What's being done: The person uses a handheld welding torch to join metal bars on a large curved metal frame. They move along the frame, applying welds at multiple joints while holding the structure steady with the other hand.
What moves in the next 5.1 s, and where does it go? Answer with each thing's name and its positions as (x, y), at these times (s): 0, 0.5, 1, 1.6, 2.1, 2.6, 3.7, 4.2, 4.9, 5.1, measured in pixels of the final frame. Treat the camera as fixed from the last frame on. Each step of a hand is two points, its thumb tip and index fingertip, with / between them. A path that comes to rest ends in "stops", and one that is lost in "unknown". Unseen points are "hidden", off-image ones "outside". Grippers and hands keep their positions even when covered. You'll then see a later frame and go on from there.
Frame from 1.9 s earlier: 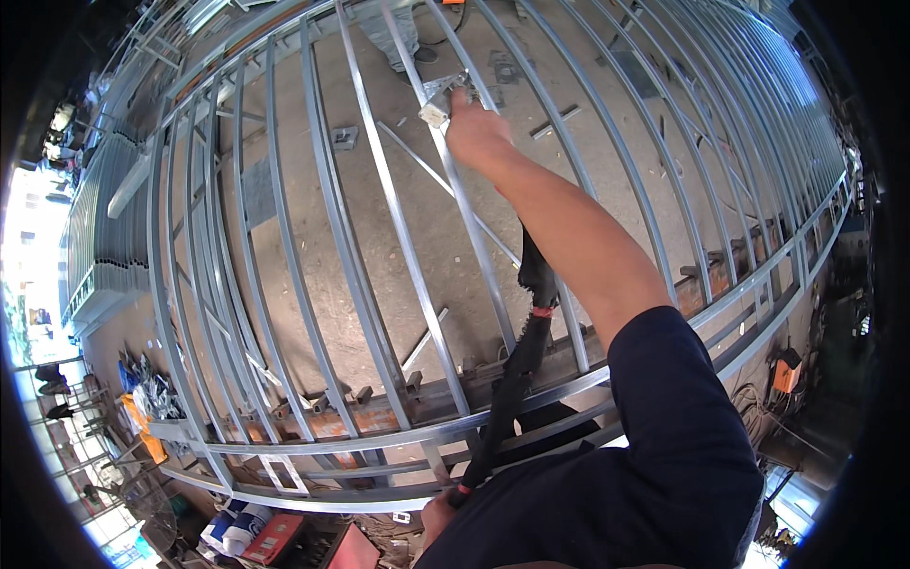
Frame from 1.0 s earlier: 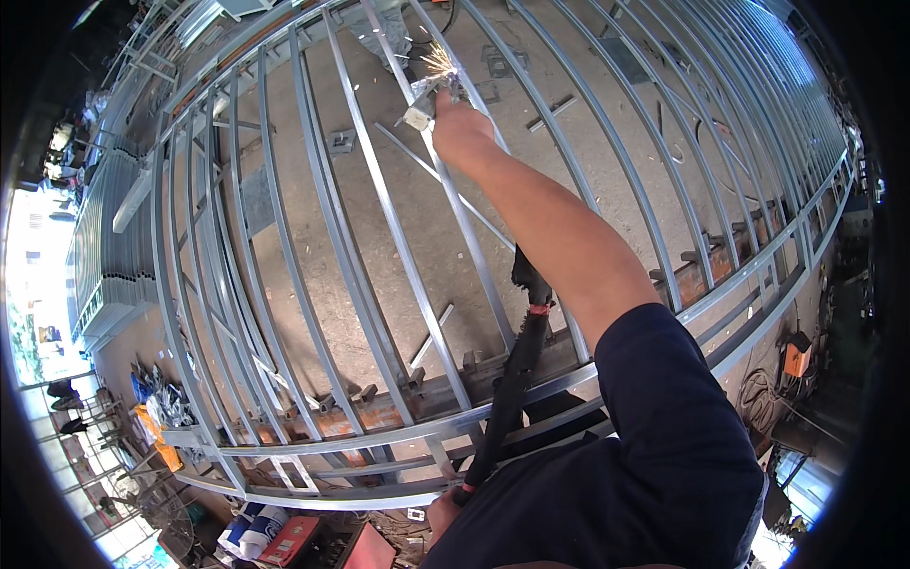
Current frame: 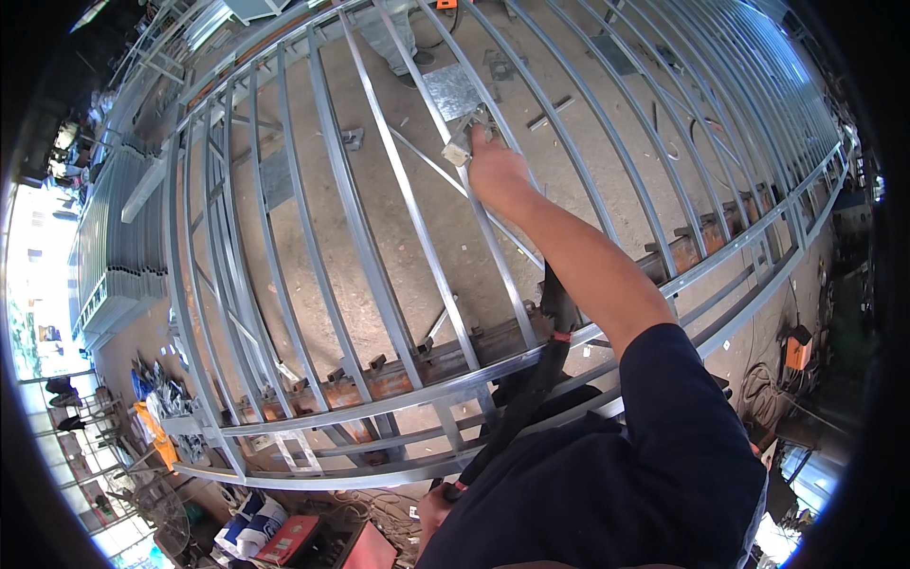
welding torch with red-taped handle: (464, 142) (462, 136) (462, 138) (467, 139) (565, 163) (680, 93) (633, 56) (634, 57) (650, 64) (663, 82)
black-sleeved torch cable: (529, 398) (520, 396) (521, 396) (522, 401) (569, 403) (646, 338) (619, 306) (622, 308) (632, 315) (645, 331)
left hand: (469, 488)/(455, 491) (467, 491)/(451, 486) (468, 491)/(452, 486) (469, 491)/(453, 488) (494, 493)/(478, 491) (596, 456)/(581, 456) (637, 430)/(615, 434) (638, 425)/(616, 431) (642, 423)/(616, 429) (634, 432)/(612, 437)
right hand: (482, 161)/(481, 129) (480, 154)/(482, 122) (482, 155)/(485, 124) (485, 160)/(487, 123) (551, 175)/(561, 134) (675, 92)/(668, 104) (632, 51)/(622, 65) (632, 52)/(623, 66) (650, 59)/(640, 76) (665, 79)/(655, 94)

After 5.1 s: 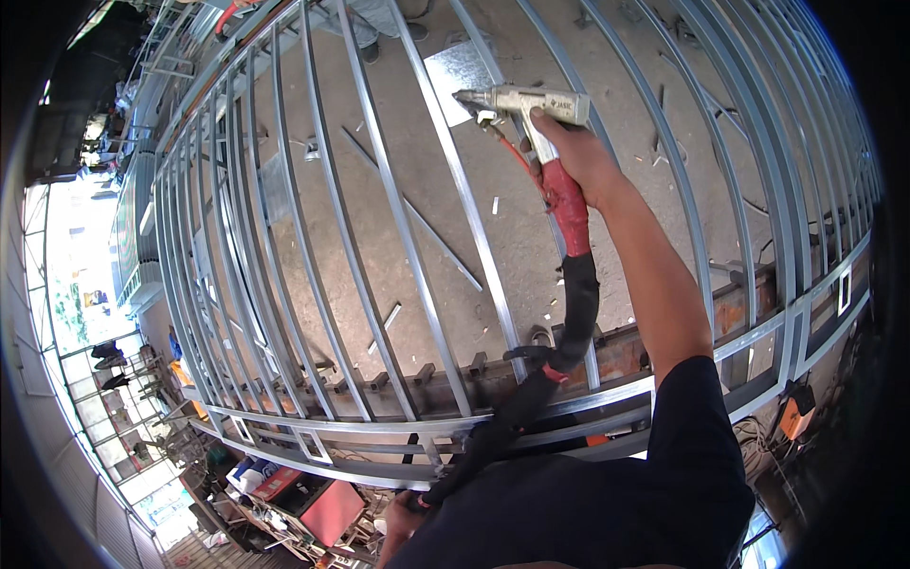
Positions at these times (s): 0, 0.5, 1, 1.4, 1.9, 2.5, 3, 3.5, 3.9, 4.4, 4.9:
welding torch with red-taped handle: (537, 114) (535, 137) (535, 138) (535, 140) (541, 141) (502, 64) (489, 59) (499, 48) (518, 41) (507, 52) (560, 134)
black-sleeved torch cable: (515, 411) (519, 419) (522, 420) (524, 422) (532, 422) (532, 382) (537, 379) (539, 384) (533, 390) (535, 397) (533, 440)
left hand: (434, 505)/(421, 498) (430, 503)/(419, 495) (433, 502)/(420, 494) (431, 502)/(421, 495) (429, 499)/(421, 491) (444, 488)/(435, 478) (452, 492)/(443, 480) (445, 489)/(443, 483) (437, 489)/(438, 484) (434, 490)/(436, 485) (429, 497)/(423, 491)
right hand: (530, 112)/(524, 136) (529, 140)/(529, 175) (525, 140)/(525, 165) (526, 146)/(528, 164) (537, 146)/(537, 155) (474, 78)/(508, 79) (466, 77)/(501, 41) (471, 71)/(522, 61) (492, 65)/(538, 59) (481, 78)/(527, 81) (536, 159)/(575, 158)

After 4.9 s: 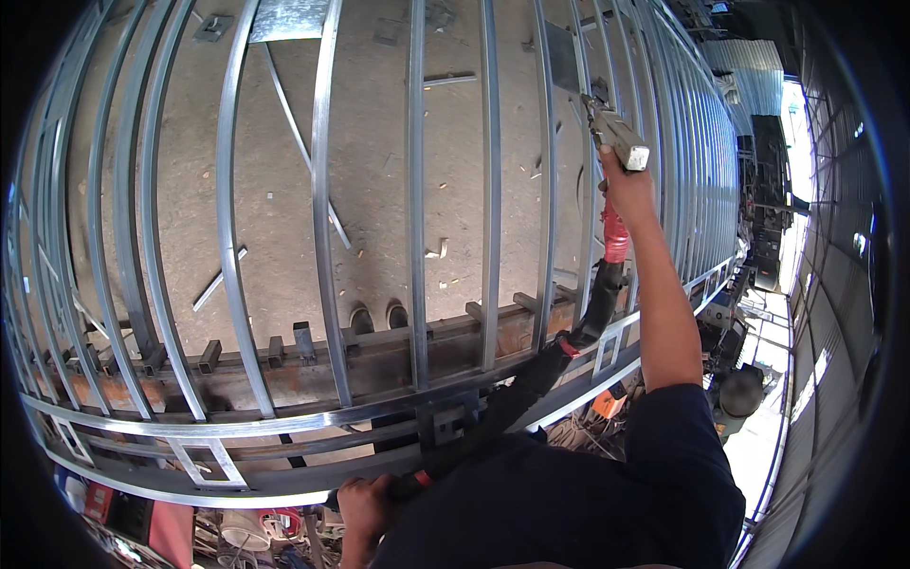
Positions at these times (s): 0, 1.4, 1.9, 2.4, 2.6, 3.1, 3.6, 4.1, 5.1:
welding torch with red-taped handle: (621, 144) (616, 136) (625, 144) (739, 257) (747, 296) (710, 298) (647, 299) (637, 286) (637, 290)
black-sleeved torch cable: (520, 393) (520, 392) (519, 395) (511, 417) (535, 422) (614, 387) (640, 375) (649, 364) (647, 346)
left hand: (403, 494)/(392, 489) (410, 495)/(392, 488) (401, 496)/(386, 487) (390, 510)/(385, 500) (423, 508)/(418, 499) (531, 440)/(527, 429) (565, 413)/(562, 405) (572, 404)/(571, 400) (580, 396)/(576, 392)
right hand: (602, 149)/(609, 160) (596, 140)/(612, 159) (606, 148)/(613, 159) (736, 252)/(710, 240) (747, 296)/(727, 277) (709, 318)/(696, 298) (654, 319)/(634, 291) (647, 306)/(624, 284) (645, 302)/(624, 294)

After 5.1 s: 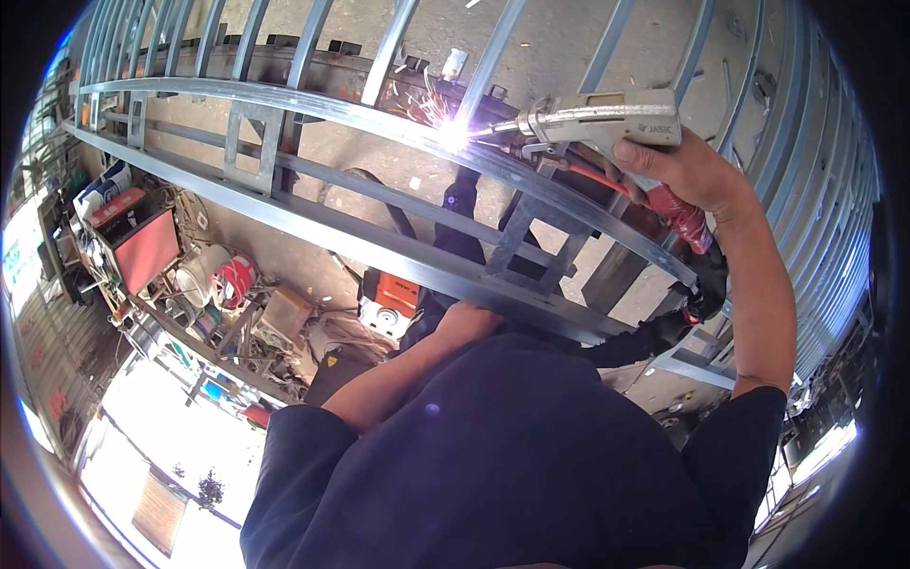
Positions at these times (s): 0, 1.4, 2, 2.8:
welding torch with red-taped handle: (614, 131) (615, 139) (712, 189) (682, 176)
black-sleeved torch cable: (640, 343) (647, 345) (680, 357) (689, 358)
left hand: (502, 325)/(504, 318) (514, 335)/(516, 326) (576, 341)/(582, 324) (342, 255)/(365, 238)
right hand: (613, 149)/(595, 140) (615, 157)/(597, 142) (720, 215)/(705, 193) (689, 189)/(667, 179)

